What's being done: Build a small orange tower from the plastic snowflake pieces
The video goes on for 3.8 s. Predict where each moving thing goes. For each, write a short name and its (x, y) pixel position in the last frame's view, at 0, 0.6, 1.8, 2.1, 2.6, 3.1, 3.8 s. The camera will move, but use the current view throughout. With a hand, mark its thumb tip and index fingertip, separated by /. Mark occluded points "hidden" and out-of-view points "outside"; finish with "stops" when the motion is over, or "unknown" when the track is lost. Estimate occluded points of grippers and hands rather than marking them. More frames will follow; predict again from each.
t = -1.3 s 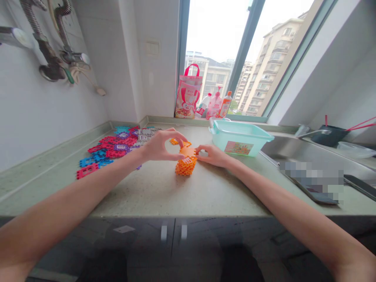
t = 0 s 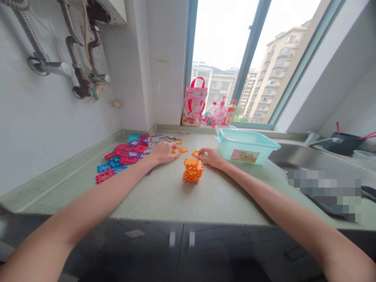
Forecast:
orange snowflake piece: (182, 150) (194, 158) hidden hidden hidden hidden hidden
orange snowflake piece: (196, 154) (199, 155) (195, 163) (196, 164) hidden hidden hidden
orange snowflake piece: hidden hidden (179, 152) (176, 152) (191, 157) (196, 163) (196, 163)
left hand: (181, 153)/(176, 151) (193, 165)/(196, 158) (178, 154)/(178, 154) (178, 155)/(174, 154) (190, 162)/(193, 152) (187, 153)/(189, 152) (179, 166)/(180, 157)
right hand: (197, 156)/(197, 157) (199, 158)/(197, 157) (199, 167)/(197, 164) (205, 146)/(201, 151) (201, 153)/(197, 152) (201, 153)/(196, 153) (203, 158)/(195, 151)

